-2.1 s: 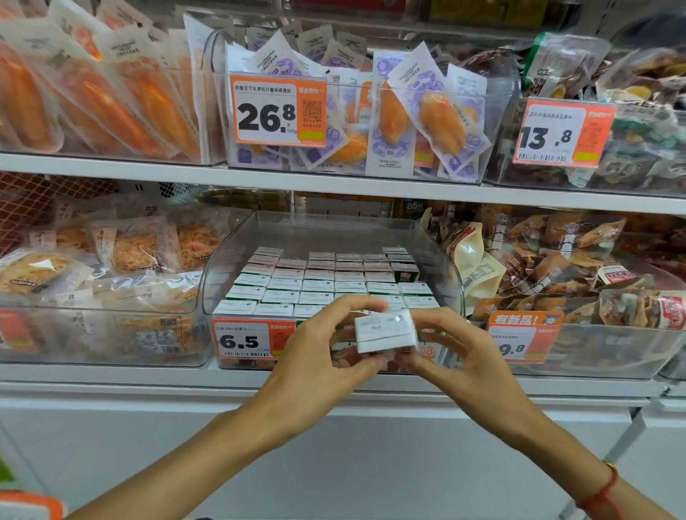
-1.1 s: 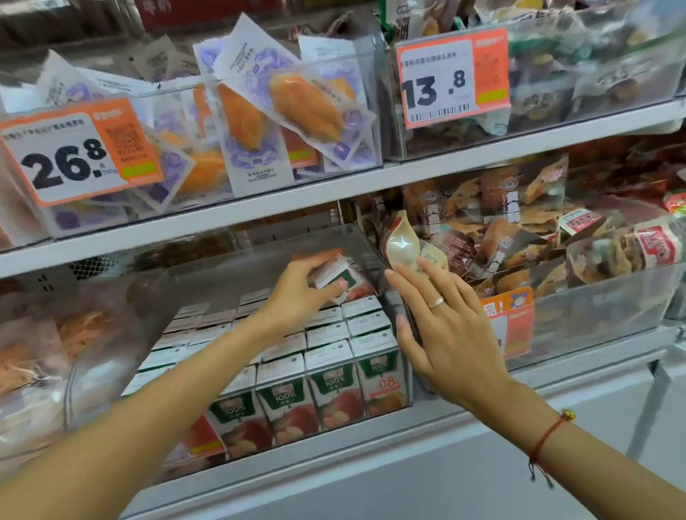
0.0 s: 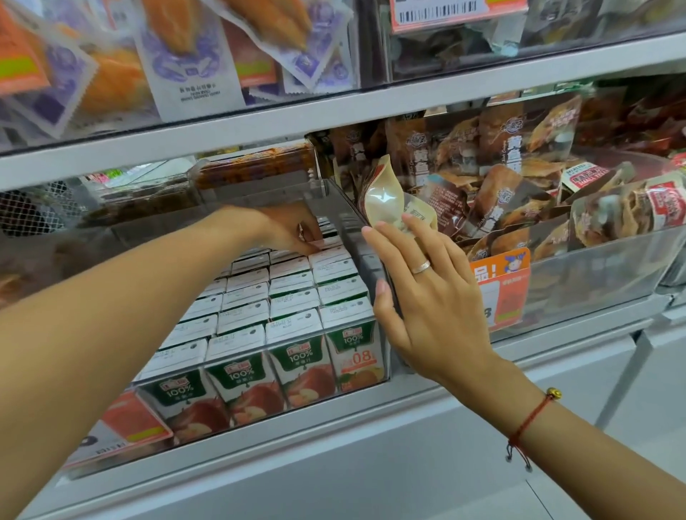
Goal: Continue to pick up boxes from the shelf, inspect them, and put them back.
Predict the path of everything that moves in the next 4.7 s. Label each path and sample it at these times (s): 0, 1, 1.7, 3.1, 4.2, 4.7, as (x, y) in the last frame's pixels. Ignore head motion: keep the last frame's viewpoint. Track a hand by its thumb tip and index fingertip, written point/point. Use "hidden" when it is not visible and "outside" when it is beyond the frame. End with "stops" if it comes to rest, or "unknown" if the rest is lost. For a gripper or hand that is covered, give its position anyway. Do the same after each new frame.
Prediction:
green and white orange juice carton: (325, 242) (246, 329) (233, 421) (183, 398) (201, 384) (200, 407)
left hand: (319, 252)/(321, 242) (188, 284)/(206, 289) (203, 383)/(210, 359) (231, 442)/(198, 329) (185, 378)/(177, 317) (90, 382)/(217, 422)
right hand: (382, 273)/(376, 224) (304, 284)/(308, 249) (232, 370)/(213, 388) (205, 462)/(184, 354) (230, 430)/(233, 377) (218, 356)/(240, 362)

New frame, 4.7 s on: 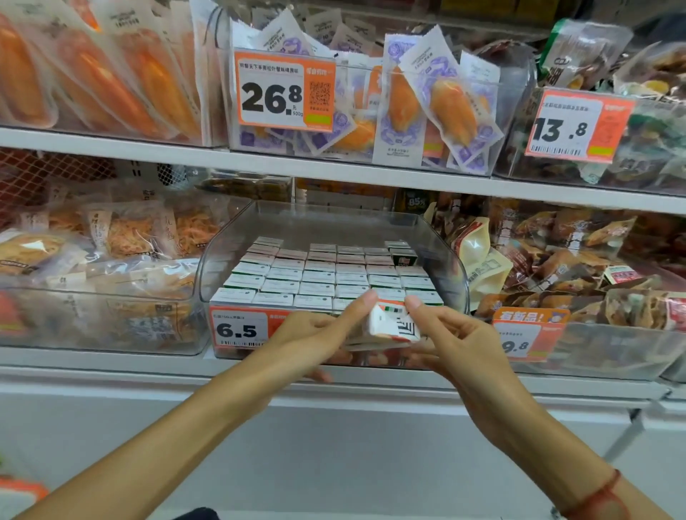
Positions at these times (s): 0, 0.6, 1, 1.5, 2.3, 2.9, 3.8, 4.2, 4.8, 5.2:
green and white orange juice carton: (386, 325) (378, 314) (377, 311) (367, 322) (385, 277) (402, 247) (409, 263) stops
green and white apple juice carton: (404, 256) (404, 256) (404, 256) (404, 256) (404, 256) hidden hidden hidden (409, 240) (403, 263)
left hand: (372, 290)/(382, 338) (390, 350)/(365, 267) (373, 311)/(374, 303) (370, 300)/(362, 312) (371, 281)/(365, 275) (400, 256)/(393, 232) (404, 258)/(406, 256) unknown
right hand: (409, 301)/(391, 314) (405, 328)/(383, 319) (412, 315)/(382, 325) (392, 330)/(375, 329) (414, 315)/(421, 265) (454, 294)/(456, 267) (457, 290)/(457, 265) unknown

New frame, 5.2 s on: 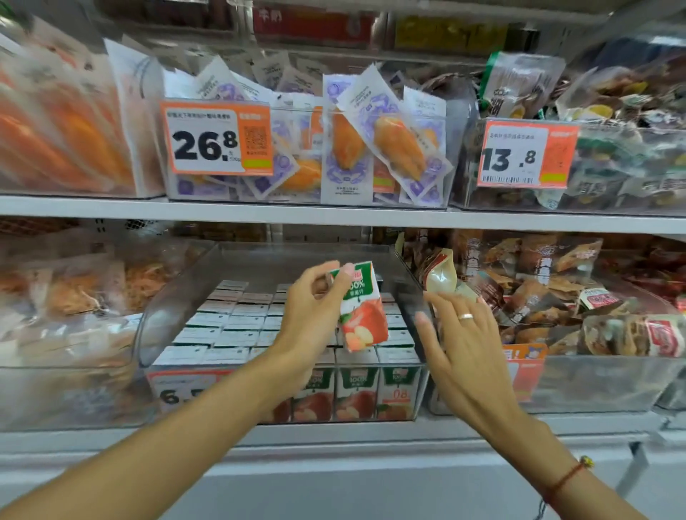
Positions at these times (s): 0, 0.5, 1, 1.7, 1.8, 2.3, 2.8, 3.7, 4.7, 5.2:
green and white apple juice carton: (359, 306) (329, 388) (343, 388) (326, 393) (337, 400) (342, 393) (341, 371) (315, 380) (320, 370) (340, 367)
left hand: (349, 263)/(346, 259) (336, 364)/(334, 321) (339, 409)/(352, 350) (319, 358)/(329, 361) (324, 365)/(339, 378) (330, 371)/(343, 396) (331, 358)/(317, 308) (314, 363)/(313, 331) (327, 425)/(327, 330) (326, 374)/(317, 340)
right hand: (422, 315)/(418, 297) (344, 382)/(328, 355) (359, 409)/(352, 341) (335, 427)/(330, 344) (349, 400)/(338, 350) (358, 371)/(342, 399) (362, 376)/(350, 347) (328, 407)/(318, 380) (346, 420)/(344, 374) (350, 408)/(350, 344)

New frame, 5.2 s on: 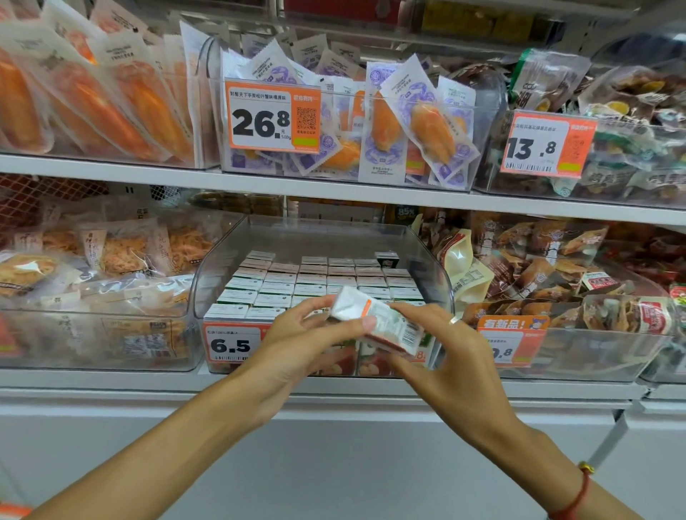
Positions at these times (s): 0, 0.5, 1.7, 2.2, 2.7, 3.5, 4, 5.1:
green and white apple juice carton: (376, 322) (370, 282) (395, 263) stops
green and white apple juice carton: (388, 259) (388, 259) hidden (386, 256) (388, 253) (395, 301) (387, 344) (371, 347)
left hand: (371, 322)/(354, 301) (355, 280)/(357, 288) (394, 264)/(395, 265) (382, 259)/(384, 252) (383, 251)/(386, 245) (376, 256)/(370, 245) (377, 333)/(376, 319) (378, 331)/(376, 317)
right hand: (383, 356)/(385, 303) (409, 320)/(416, 271) (446, 289)/(442, 272) (445, 285)/(440, 268) (450, 287)/(441, 269) (414, 262)/(397, 265) (399, 305)/(390, 304) (393, 316)/(380, 322)

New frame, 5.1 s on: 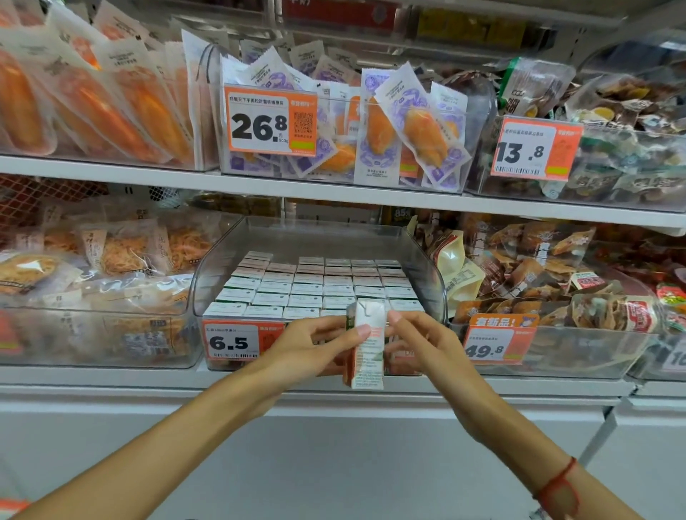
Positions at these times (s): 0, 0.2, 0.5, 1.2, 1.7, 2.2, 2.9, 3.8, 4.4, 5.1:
green and white apple juice carton: (366, 344) (371, 336) (364, 308) (366, 325) (377, 336) (363, 312) (379, 335) (362, 305) (385, 326) (362, 251)
left hand: (371, 328)/(370, 315) (368, 318)/(367, 308) (347, 295)/(355, 293) (364, 311)/(361, 294) (369, 351)/(372, 311) (356, 304)/(350, 268) (364, 310)/(357, 313) (346, 290)/(360, 297) (396, 346)/(403, 291) (361, 252)/(346, 246)
right hand: (386, 314)/(374, 320) (385, 318)/(370, 314) (365, 337)/(374, 302) (390, 326)/(381, 307) (387, 359)/(385, 317) (386, 329)/(375, 281) (396, 310)/(375, 336) (384, 325)/(373, 303) (390, 342)/(395, 304) (430, 306)/(433, 280)

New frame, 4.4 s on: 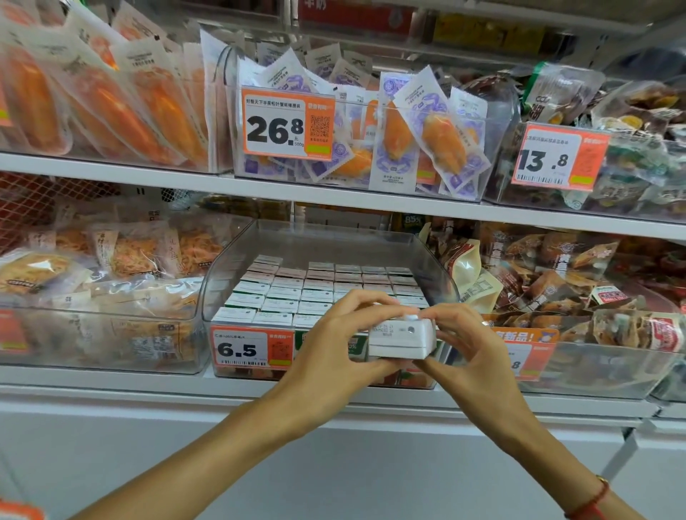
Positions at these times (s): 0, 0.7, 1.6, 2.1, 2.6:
green and white apple juice carton: (401, 338) (374, 257) (396, 256) (396, 265) (399, 264)
left hand: (413, 359)/(421, 301) (373, 258)/(357, 251) (399, 259)/(402, 247) (395, 264)/(396, 261) (395, 264)/(400, 259)
right hand: (405, 355)/(411, 314) (444, 317)/(448, 288) (451, 317)/(449, 286) stops

